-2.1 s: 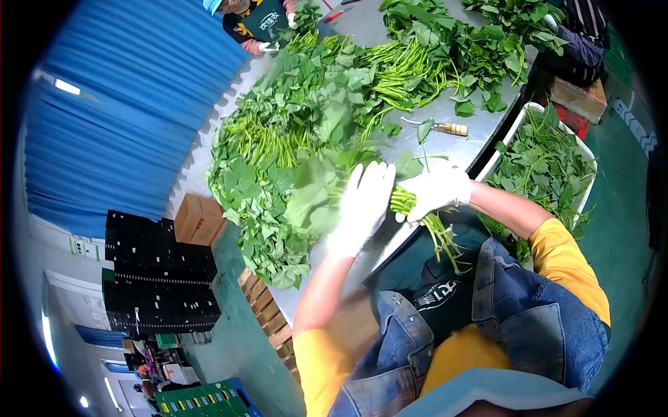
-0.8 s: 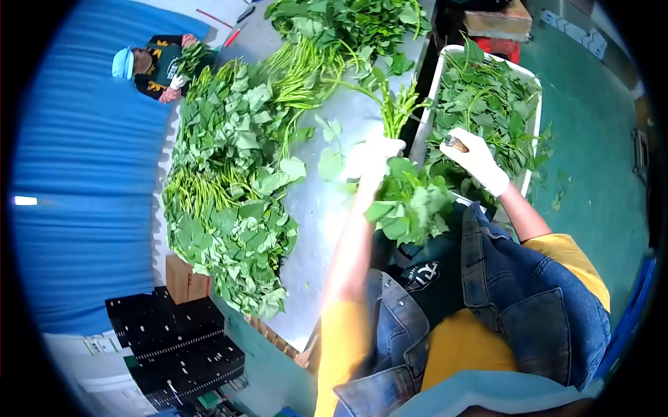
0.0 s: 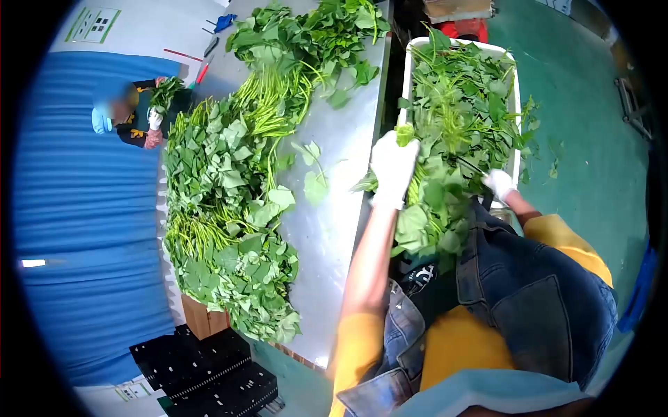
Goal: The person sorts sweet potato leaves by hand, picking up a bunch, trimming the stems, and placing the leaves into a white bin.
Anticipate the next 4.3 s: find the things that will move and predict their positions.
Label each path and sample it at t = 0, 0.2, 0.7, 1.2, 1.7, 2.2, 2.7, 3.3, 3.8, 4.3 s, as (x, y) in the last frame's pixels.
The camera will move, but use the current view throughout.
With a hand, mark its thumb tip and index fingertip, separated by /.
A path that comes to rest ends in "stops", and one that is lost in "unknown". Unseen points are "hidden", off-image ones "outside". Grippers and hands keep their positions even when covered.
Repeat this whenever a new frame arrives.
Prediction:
thick bunch of sweet potato leaves: (423, 193) (398, 179) (241, 222) (231, 249) (233, 248) (234, 232) (288, 197) (287, 170) (286, 175) (278, 185)
wooden-handled knife: (476, 171) (499, 171) (338, 231) (310, 256) (314, 249) stops
left hand: (415, 144)/(405, 144) (385, 133)/(376, 128) (200, 252)/(205, 246) (198, 277)/(200, 274) (203, 272)/(203, 272) (263, 217)/(253, 217) (337, 209)/(324, 202) (323, 204)/(307, 192) (320, 200)/(317, 191) (304, 207)/(307, 198)
right hand: (481, 178)/(489, 180) (503, 181)/(508, 183) (346, 229)/(332, 229) (319, 249)/(309, 248) (323, 279)/(318, 272) (292, 207)/(291, 229) (319, 200)/(310, 203) (299, 187)/(287, 186) (306, 198)/(308, 189) (298, 192)/(293, 186)

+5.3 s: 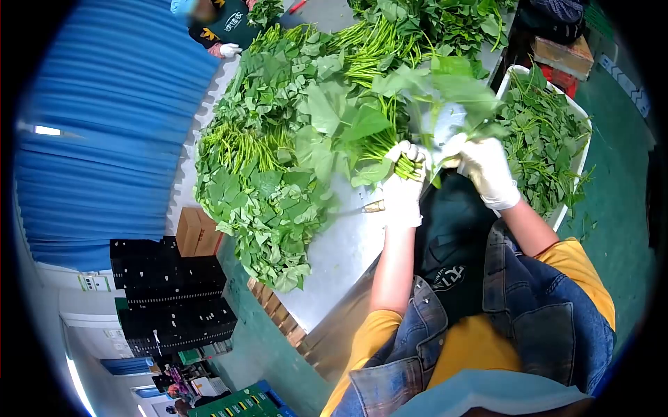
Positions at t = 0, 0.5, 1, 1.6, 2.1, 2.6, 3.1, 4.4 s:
thick bunch of sweet potato leaves: (365, 130) (368, 126) (397, 131) (423, 121) (433, 127) (460, 110) (495, 96) outside
left hand: (414, 155)/(411, 153) (402, 169)/(399, 172) (416, 169)/(415, 163) (424, 169)/(416, 160) (425, 167)/(419, 160) (462, 162)/(456, 150) (492, 174)/(478, 137) (439, 149)/(428, 133)
right hand: (462, 148)/(453, 149) (521, 156)/(524, 147) (441, 175)/(430, 141) (435, 165)/(430, 143) (439, 190)/(430, 175) (466, 143)/(444, 144) (500, 125)/(484, 121) outside

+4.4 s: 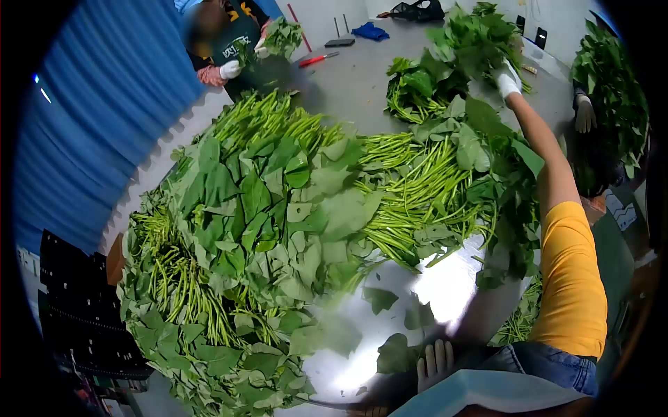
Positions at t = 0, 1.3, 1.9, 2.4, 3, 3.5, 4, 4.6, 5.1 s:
small bunch of sweet potato leaves: hidden hidden hidden hidden hidden (452, 365) (405, 401) (396, 395) (307, 396)
single leafy sprig: (333, 339) (333, 339) (386, 344) (299, 373) hidden hidden hidden hidden hidden
loose sweet potato leaf: (397, 354) (397, 354) (397, 354) (392, 354) (606, 301) hidden hidden hidden hidden
left hand: (450, 357)/(446, 339) outside outside outside outside outside (383, 398)/(393, 385) outside (335, 411)/(344, 402)
right hand: (489, 68)/(495, 67) (410, 335)/(403, 317) (474, 313)/(469, 305) (411, 406)/(400, 398) (605, 336)/(610, 322) (464, 402)/(444, 391) outside (436, 414)/(428, 406) (543, 339)/(519, 329)

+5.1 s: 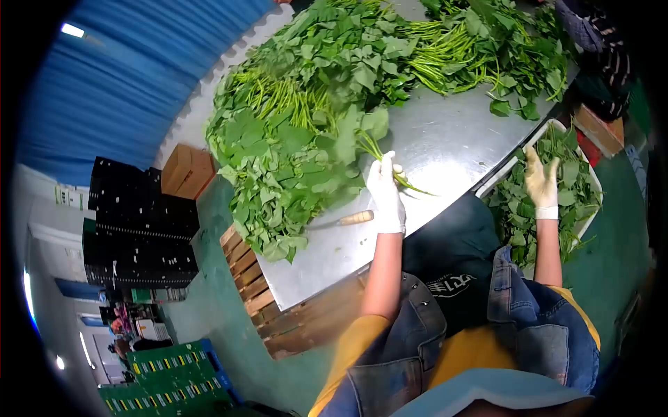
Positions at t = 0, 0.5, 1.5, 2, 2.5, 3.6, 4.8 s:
small bunch of sweet potato leaves: (365, 142) (277, 241) (253, 266) (276, 236) (299, 213) (326, 203) (362, 195)
large loose handful of sweet potato leaves: (284, 151) (284, 151) (261, 150) (402, 92) (440, 120) stops
left hand: (385, 160)/(392, 158) (302, 214)/(303, 205) (285, 242)/(289, 232) (320, 222)/(326, 212) (350, 205)/(351, 194) (388, 204)/(393, 195) (416, 200)/(422, 193)
right hand: (550, 158)/(528, 146) (352, 134)/(331, 102) (271, 109)/(265, 108) (464, 107)/(462, 73) (485, 143)/(486, 113) (504, 142)/(504, 138) (508, 113)/(510, 108)

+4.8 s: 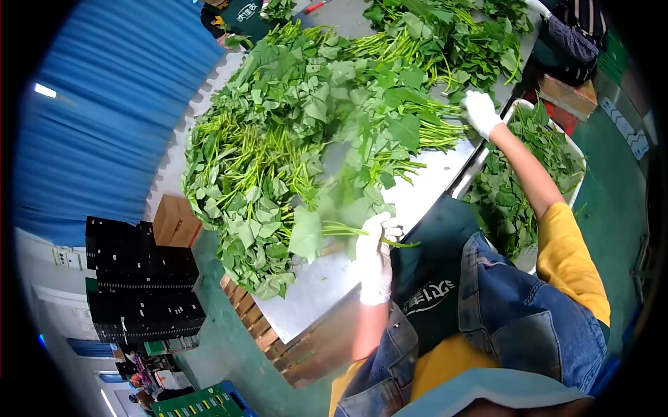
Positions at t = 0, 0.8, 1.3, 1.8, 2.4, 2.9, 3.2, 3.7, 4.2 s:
small bunch of sweet potato leaves: (326, 229) (327, 230) (322, 211) (335, 165) (356, 154) (296, 180) (308, 188) (318, 203) (349, 174)
long leafy sweet potato stem: (428, 99) (408, 69) (410, 56) (398, 96) (396, 129) hidden hidden hidden hidden
left hand: (377, 225)/(384, 216) (377, 223)/(386, 214) (377, 210)/(383, 202) (404, 165)/(395, 153) (418, 162)/(415, 167) (341, 163)/(349, 159) (337, 176)/(344, 174) (363, 182)/(371, 171) (415, 165)/(413, 156)
right hand: (465, 109)/(466, 104) (452, 102)/(444, 96) (452, 108)/(443, 103) (443, 157)/(430, 157) (425, 172)/(419, 172) (501, 149)/(486, 144) (470, 162)/(468, 150) (446, 163)/(449, 164) (428, 188)/(421, 178)

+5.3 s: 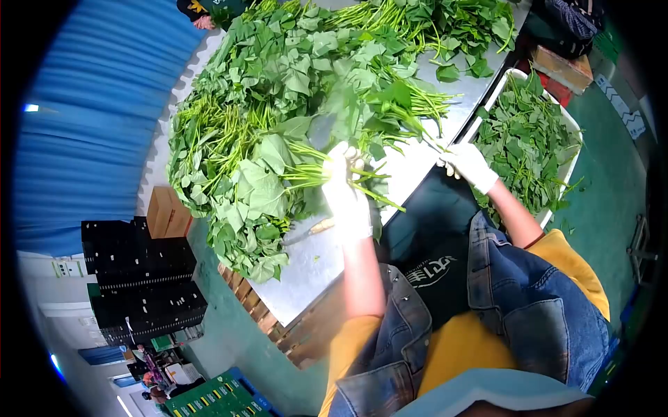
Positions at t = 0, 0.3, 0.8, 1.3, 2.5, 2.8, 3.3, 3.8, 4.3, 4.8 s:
small bunch of sweet potato leaves: (294, 172) (341, 154) (342, 146) (346, 135) (253, 225) (242, 237) (234, 254) (251, 235) (289, 160) (306, 115)
left hand: (340, 155)/(344, 147) (400, 146)/(398, 139) (408, 159)/(408, 154) (398, 148)/(398, 145) (282, 205)/(288, 196) (270, 220)/(279, 209) (260, 237)/(265, 227) (281, 217)/(285, 208) (346, 159)/(339, 149) (363, 131)/(355, 125)
right hand: (442, 155)/(447, 157) (431, 160)/(425, 170) (426, 173)/(423, 166) (464, 130)/(441, 128) (384, 147)/(382, 137) (334, 146)/(325, 143) (312, 84)/(290, 75) (365, 92)/(353, 77) (395, 139)/(377, 133) (400, 164)/(388, 133)

